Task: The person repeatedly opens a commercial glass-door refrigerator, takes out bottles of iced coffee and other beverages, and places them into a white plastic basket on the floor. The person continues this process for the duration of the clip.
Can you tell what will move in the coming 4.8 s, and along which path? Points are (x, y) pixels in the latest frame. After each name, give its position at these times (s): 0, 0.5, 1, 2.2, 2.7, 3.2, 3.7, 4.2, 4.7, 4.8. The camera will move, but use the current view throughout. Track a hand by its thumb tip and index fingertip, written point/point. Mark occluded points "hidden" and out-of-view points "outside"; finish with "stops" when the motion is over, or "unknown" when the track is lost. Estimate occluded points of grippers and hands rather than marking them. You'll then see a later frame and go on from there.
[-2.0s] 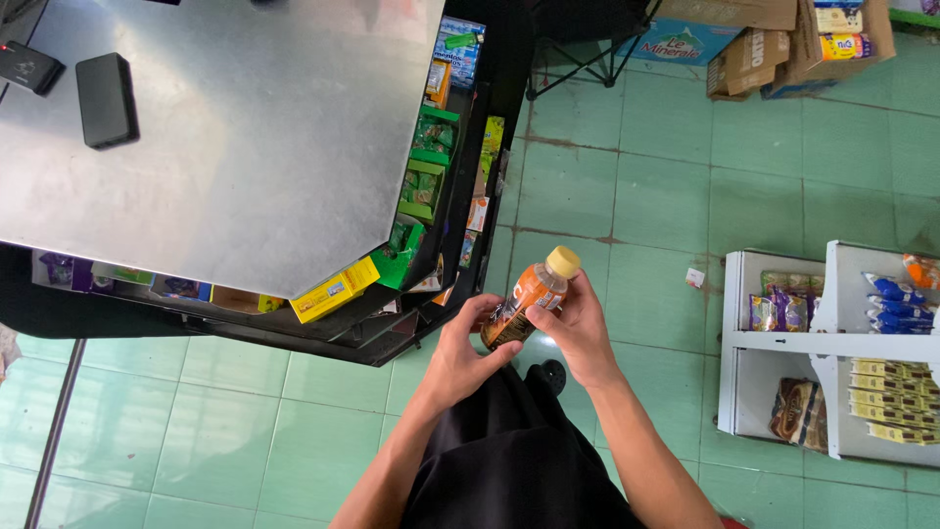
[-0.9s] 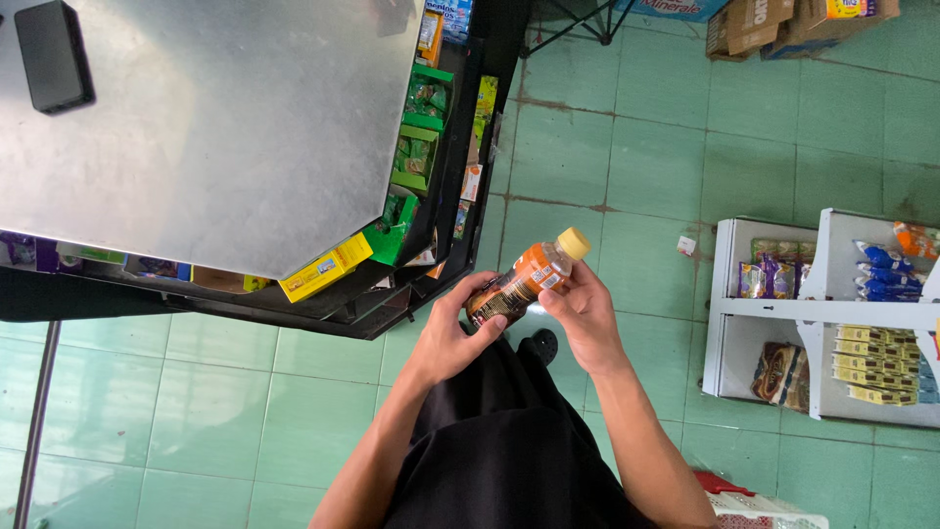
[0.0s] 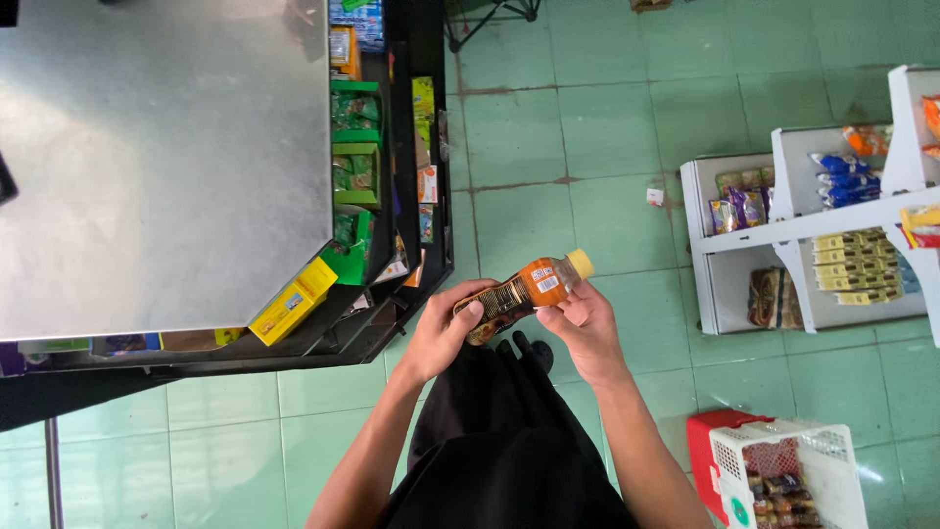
orange-label coffee bottle: (520, 295) (599, 321) (723, 388) outside outside (751, 524) (769, 523) outside hidden hidden
left hand: (480, 305)/(495, 289) (552, 304)/(565, 311) (670, 355)/(675, 351) outside (801, 481)/(792, 469) (755, 475)/(751, 463) (771, 483)/(768, 473) (846, 515)/(847, 516) outside outside
right hand: (538, 310)/(539, 266) (612, 335)/(624, 301) (722, 400)/(753, 378) outside outside (707, 506)/(695, 514) (723, 503)/(716, 506) outside outside outside

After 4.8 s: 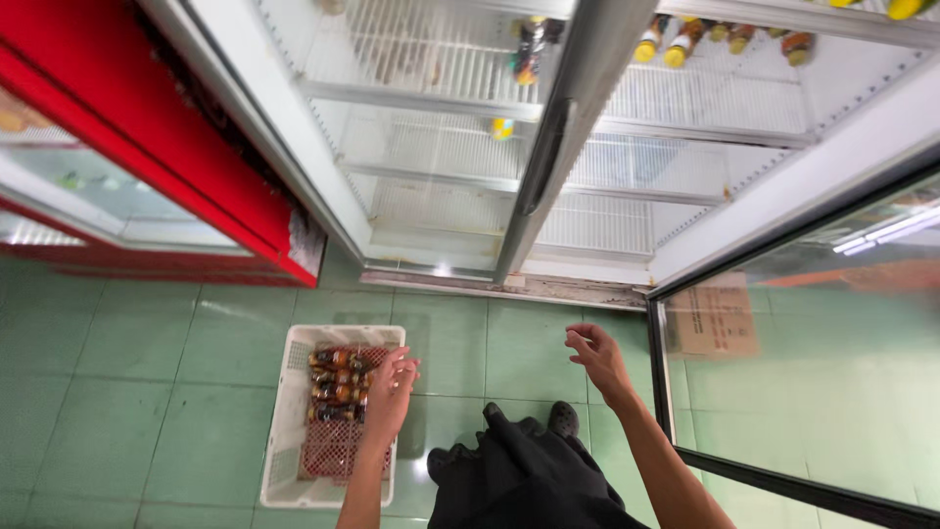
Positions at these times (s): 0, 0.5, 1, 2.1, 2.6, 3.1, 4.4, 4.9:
black-label coffee bottle: hidden (664, 13) (664, 13) hidden hidden (697, 34) (660, 251) (466, 444)
left hand: (412, 367)/(410, 350) (585, 310)/(578, 295) (625, 275)/(613, 264) (584, 176)/(564, 166) (591, 252)/(571, 245) (611, 237)/(592, 231) (567, 323)/(541, 299) (449, 454)/(430, 424)
right hand: (571, 334)/(568, 331) (777, 327)/(763, 323) (782, 275)/(770, 272) (595, 87)/(611, 73) (589, 76)/(611, 66) (646, 80)/(668, 55) (635, 308)/(639, 237) (526, 461)/(505, 410)

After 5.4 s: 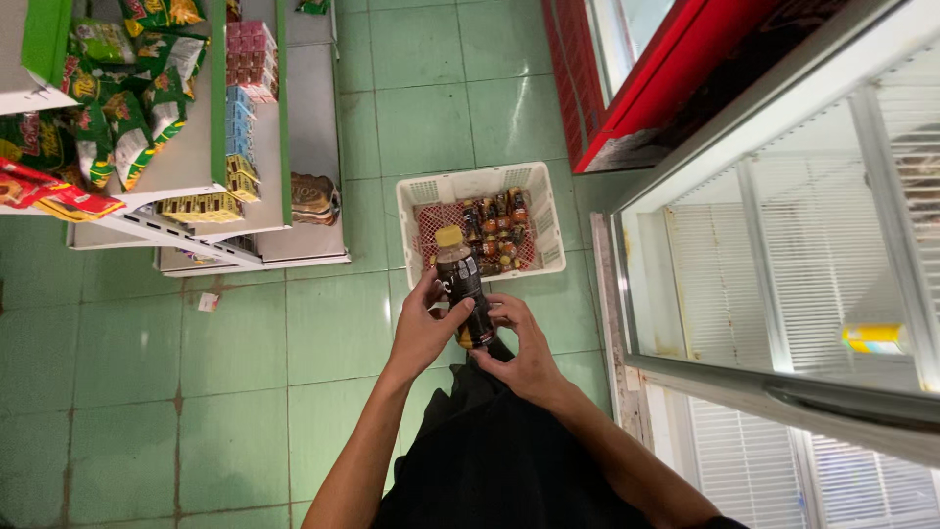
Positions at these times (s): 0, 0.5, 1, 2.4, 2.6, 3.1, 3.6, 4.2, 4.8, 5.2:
black-label coffee bottle: (463, 288) (435, 242) (437, 213) stops
left hand: (472, 300)/(457, 270) (445, 239)/(421, 223) (444, 204)/(431, 202) (446, 192)/(441, 187) (447, 191)/(446, 188) (494, 223)/(498, 220) (583, 317)/(596, 312) (659, 381)/(670, 379) (755, 413)/(763, 401) (774, 405)/(781, 392)
right hand: (475, 352)/(490, 310) (504, 233)/(513, 218) (490, 226)/(495, 228) (501, 243)/(503, 247) (505, 268)/(509, 273) (550, 362)/(554, 365) outside outside outside outside

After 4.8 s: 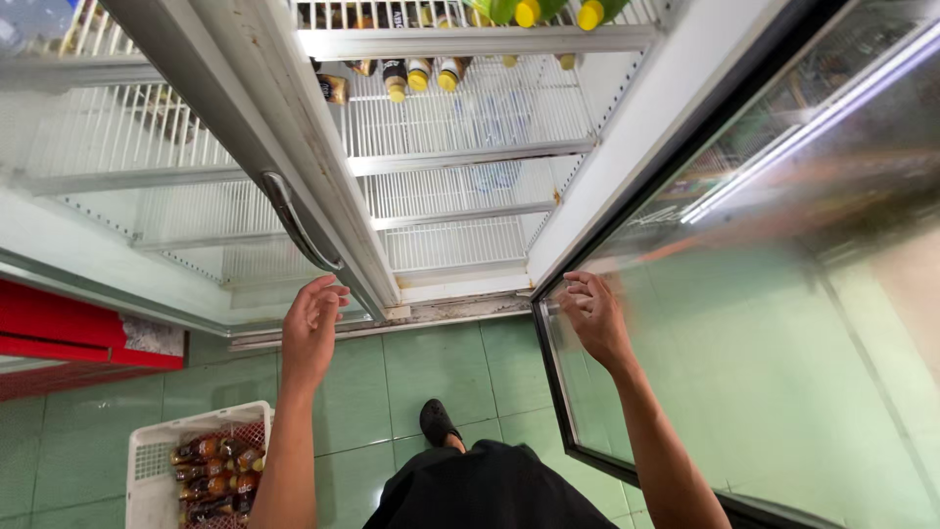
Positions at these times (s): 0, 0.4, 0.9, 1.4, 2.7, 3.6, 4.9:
black-label coffee bottle: (394, 75) (394, 75) hidden hidden (337, 258) outside outside
left hand: (334, 297)/(335, 280) (334, 274)/(334, 259) (310, 261)/(305, 250) (302, 310)/(292, 304) (260, 482)/(253, 463) outside outside
right hand: (562, 294)/(567, 276) (512, 218)/(516, 202) (447, 153)/(443, 135) (418, 144)/(419, 131) (405, 268)/(408, 259) outside outside

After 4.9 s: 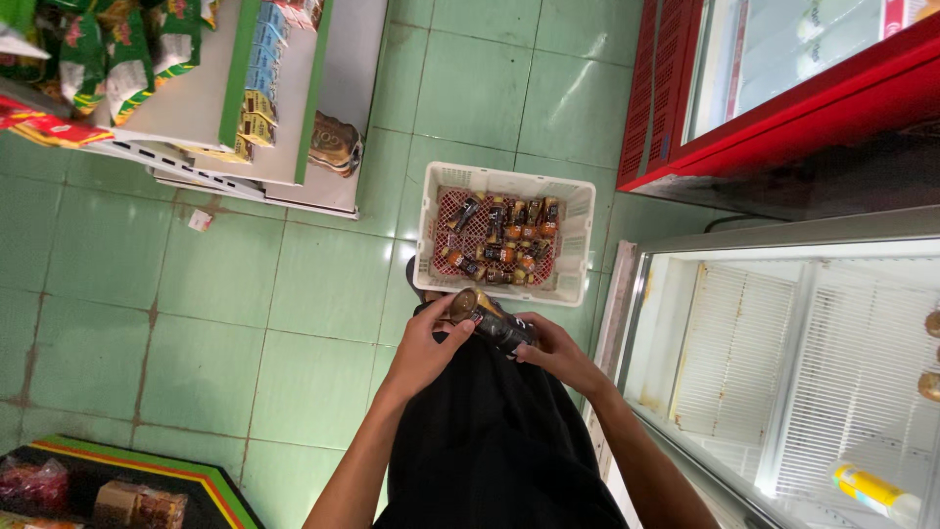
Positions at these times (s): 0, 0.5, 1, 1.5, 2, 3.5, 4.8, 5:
black-label coffee bottle: (495, 323) (481, 204) (491, 205) (466, 246) stops
left hand: (472, 325)/(466, 295) (452, 237)/(448, 232) (448, 241)/(447, 232) (450, 235)/(451, 231) (448, 256)/(455, 256) outside outside outside
right hand: (514, 347)/(506, 324) (496, 258)/(497, 263) (491, 240)/(486, 250) (492, 261)/(490, 263) (505, 323)/(509, 322) outside outside outside

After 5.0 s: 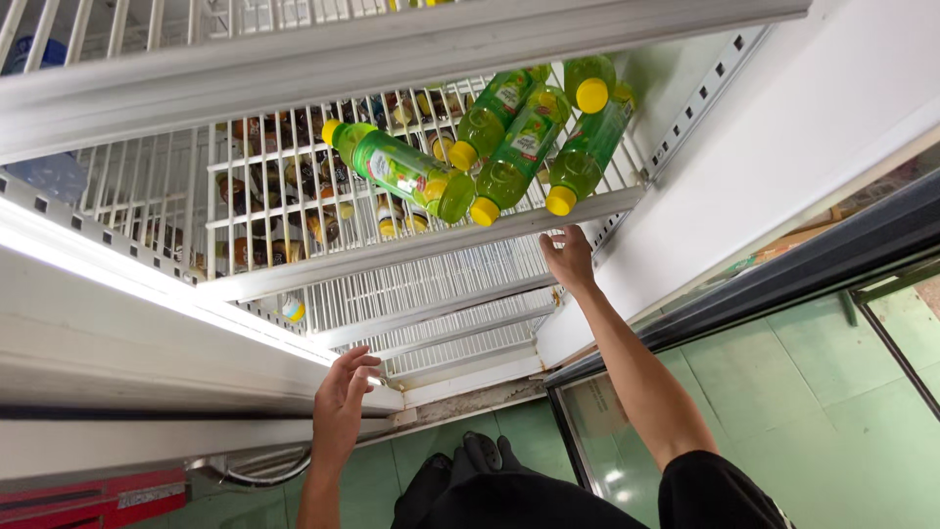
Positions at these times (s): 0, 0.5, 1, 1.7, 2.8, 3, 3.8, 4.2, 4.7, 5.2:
orange-label coffee bottle: hidden hidden hidden (454, 296) outside outside outside outside outside outside
left hand: (362, 368)/(366, 348) (352, 417)/(353, 397) (373, 390)/(376, 371) (351, 422)/(356, 403) outside outside outside outside outside outside
right hand: (543, 237)/(551, 224) (523, 215)/(529, 205) (520, 234)/(530, 212) (492, 323)/(501, 315) outside outside outside outside outside outside

